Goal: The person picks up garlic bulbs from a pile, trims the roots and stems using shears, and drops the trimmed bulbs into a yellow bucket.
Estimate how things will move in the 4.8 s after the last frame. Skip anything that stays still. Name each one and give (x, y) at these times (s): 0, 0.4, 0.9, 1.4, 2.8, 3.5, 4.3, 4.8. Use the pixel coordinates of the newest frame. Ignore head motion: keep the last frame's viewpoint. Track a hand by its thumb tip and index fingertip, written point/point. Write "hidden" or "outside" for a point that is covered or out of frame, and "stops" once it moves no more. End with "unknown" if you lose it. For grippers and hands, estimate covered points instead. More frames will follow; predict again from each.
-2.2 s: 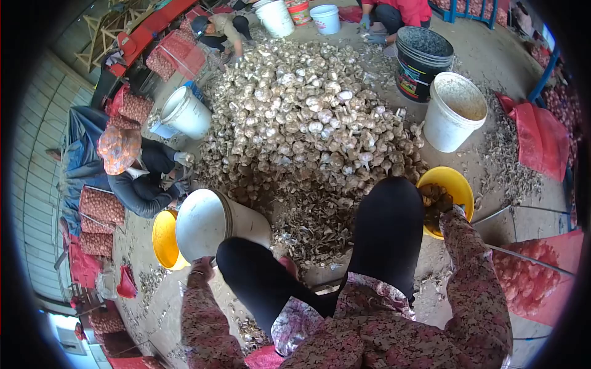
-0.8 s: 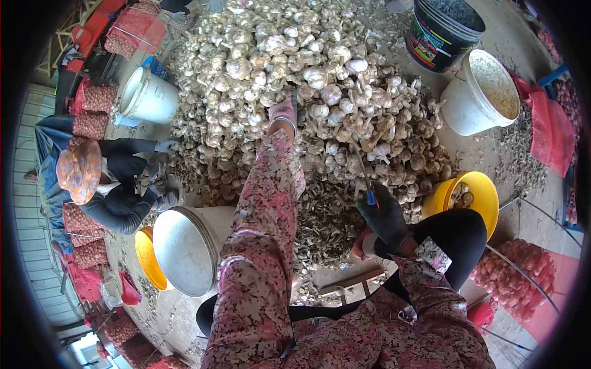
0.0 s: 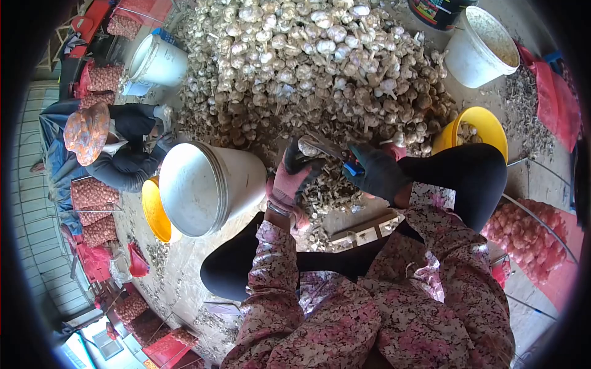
shears with red and blue handles: (340, 159) (334, 176) (337, 186) (353, 142) (338, 173) (345, 178) (386, 127) (343, 169)
garlic bulb: (308, 147) (308, 165) (312, 175) hidden hidden hidden hidden hidden
garlic bulb: hidden hidden hidden hidden (295, 161) (290, 179) hidden hidden
garlic bulb: hidden hidden hidden hidden hidden hidden (362, 95) (312, 155)
left hand: (310, 166)/(302, 142) (312, 177)/(300, 159) (316, 187)/(302, 166) (276, 135)/(280, 130) (304, 168)/(287, 152) (291, 189)/(279, 170) (369, 108)/(350, 85) (328, 166)/(307, 142)
right hand: (349, 174)/(350, 145) (345, 190)/(346, 154) (345, 191)/(348, 180) (349, 156)/(348, 156) (340, 183)/(348, 160) (344, 190)/(352, 187) (378, 139)/(381, 138) (352, 181)/(361, 148)

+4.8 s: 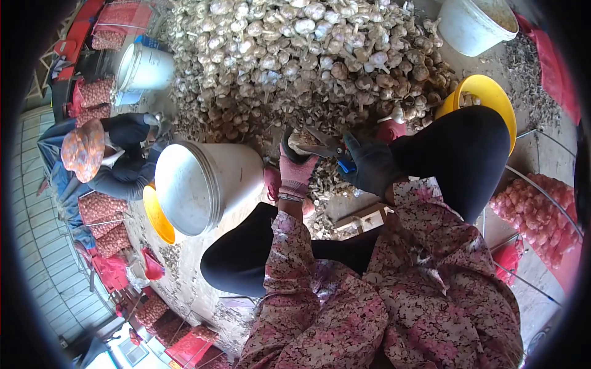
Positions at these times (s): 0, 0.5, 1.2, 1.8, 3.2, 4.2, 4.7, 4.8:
shears with red and blue handles: (333, 154) (344, 166) (340, 179) (331, 161) (335, 160) (353, 122) (350, 118) (346, 122)
garlic bulb: (300, 142) (317, 163) (296, 176) (230, 183) hidden hidden hidden hidden
left hand: (319, 153)/(293, 130) (327, 175)/(310, 152) (289, 192)/(295, 168) (224, 204)/(226, 173) (298, 163)/(285, 150) (296, 86)/(286, 81) (294, 75)/(302, 75) (292, 86)/(302, 84)
right hand: (345, 166)/(352, 130) (350, 172)/(355, 164) (335, 199)/(337, 181) (331, 176)/(329, 178) (332, 179)/(338, 170) (344, 137)/(348, 143) (342, 134)/(354, 118) (339, 138)/(352, 119)

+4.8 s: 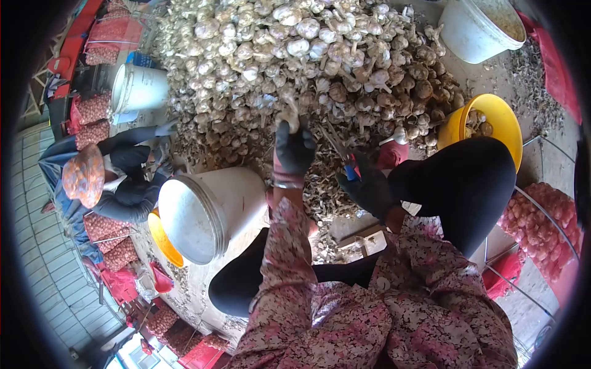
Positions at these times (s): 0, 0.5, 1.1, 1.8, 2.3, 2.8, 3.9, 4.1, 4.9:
shears with red and blue handles: (346, 159) (328, 212) (330, 202) (320, 216) (347, 195) (345, 171) (331, 184) (331, 188) (332, 213)
garlic bulb: (288, 121) (286, 201) (285, 199) (293, 207) (305, 213) hidden hidden hidden hidden
garlic bulb: hidden hidden hidden hidden hidden hidden (302, 174) (303, 180) (286, 209)
left hand: (288, 122)/(298, 119) (293, 213)/(290, 202) (299, 207)/(289, 197) (305, 211)/(282, 199) (317, 220)/(296, 203) (289, 134)/(283, 126) (316, 181)/(295, 163) (318, 189)/(297, 170) (272, 210)/(298, 204)
right hand: (339, 177)/(352, 153) (327, 230)/(333, 212) (325, 221)/(331, 212) (334, 232)/(334, 196) (352, 200)/(360, 192) (336, 184)/(341, 191) (347, 197)/(347, 161) (346, 202)/(345, 173) (331, 231)/(337, 209)

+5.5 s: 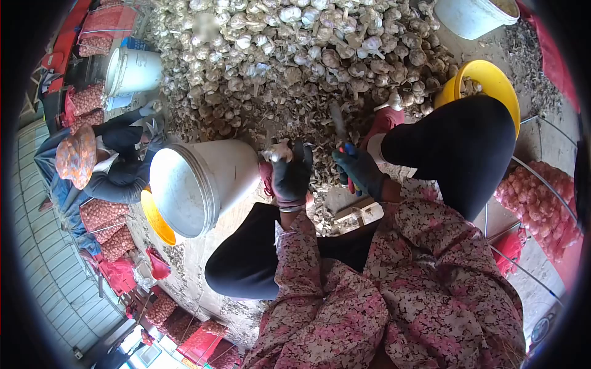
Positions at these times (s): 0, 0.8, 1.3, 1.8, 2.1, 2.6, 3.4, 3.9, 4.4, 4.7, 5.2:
shears with red and blue handles: (342, 140) (341, 126) (337, 146) (356, 121) (364, 113) (337, 123) (324, 162) (342, 160) (333, 156) (347, 135) (343, 118)
garlic bulb: hidden (285, 91) (256, 156) hidden hidden hidden hidden hidden hidden hidden hidden
garlic bulb: hidden hidden hidden hidden (313, 54) (297, 106) (297, 154) (279, 153) (289, 152) hidden hidden
left hand: (278, 160)/(281, 145) (293, 93)/(288, 88) (267, 162)/(246, 150) (281, 73)/(277, 66) (321, 54)/(312, 54) (310, 113)/(291, 95) (313, 155)/(293, 147) (275, 157)/(280, 148) (299, 159)/(304, 149) (309, 109)/(301, 98) (311, 99)/(304, 91)
right hand: (334, 152)/(338, 161) (332, 138)/(345, 126) (331, 163)/(338, 166) (343, 128)/(343, 138) (351, 119)/(351, 128) (341, 135)/(356, 109) (336, 180)/(342, 155) (339, 174)/(347, 168) (330, 173)/(336, 173) (333, 144)/(334, 153) (341, 131)/(353, 112)

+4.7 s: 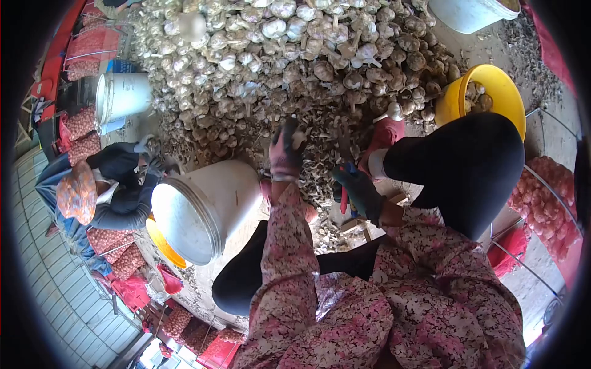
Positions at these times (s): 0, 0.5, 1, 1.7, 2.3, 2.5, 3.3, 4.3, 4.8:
shears with red and blue handles: (346, 161) (342, 142) (330, 198) (337, 182) (341, 148) (343, 146) (331, 187) (338, 190) (356, 143)
garlic bulb: hidden (304, 114) (296, 186) (278, 192) hidden hidden hidden hidden hidden
garlic bulb: hidden hidden hidden hidden hidden (287, 73) (295, 171) (204, 222) hidden
left hand: (304, 133)/(295, 121) (306, 118)/(298, 110) (309, 190)/(293, 178) (283, 202)/(270, 187) (267, 101)/(265, 99) (295, 72)/(283, 82) (276, 168)/(302, 169) (221, 236)/(218, 215) (322, 88)/(303, 78)
right hand: (332, 171)/(335, 179) (340, 158)/(351, 135) (340, 207)/(339, 177) (335, 198)/(346, 185) (332, 155)/(333, 161) (332, 158)/(333, 163) (327, 201)/(329, 189) (337, 208)/(346, 204) (346, 158)/(347, 157)

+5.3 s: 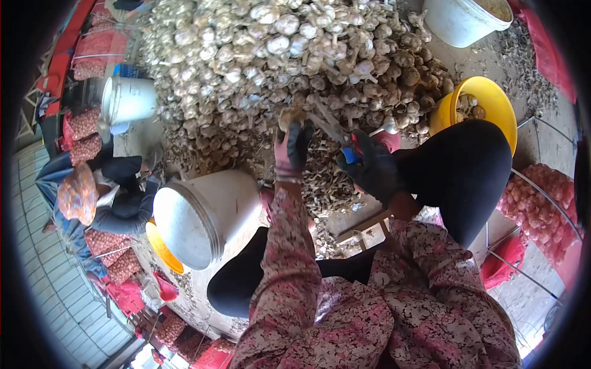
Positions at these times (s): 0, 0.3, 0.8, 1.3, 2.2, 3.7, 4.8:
shears with red and blue handles: (342, 141) (324, 189) (331, 208) (333, 198) (349, 174) (323, 198) (349, 163)
garlic bulb: (291, 118) (292, 179) (302, 204) (260, 207) hidden hidden hidden
left hand: (295, 125)/(294, 114) (307, 189)/(283, 168) (315, 209)/(296, 195) (266, 220)/(268, 203) (281, 154)/(272, 145) (283, 193)/(297, 186) (316, 99)/(312, 107)
right hand: (343, 161)/(355, 134) (336, 205)/(339, 169) (340, 213)/(343, 200) (329, 219)/(335, 205) (338, 181)/(337, 188) (329, 210)/(333, 200) (336, 167)/(336, 171)

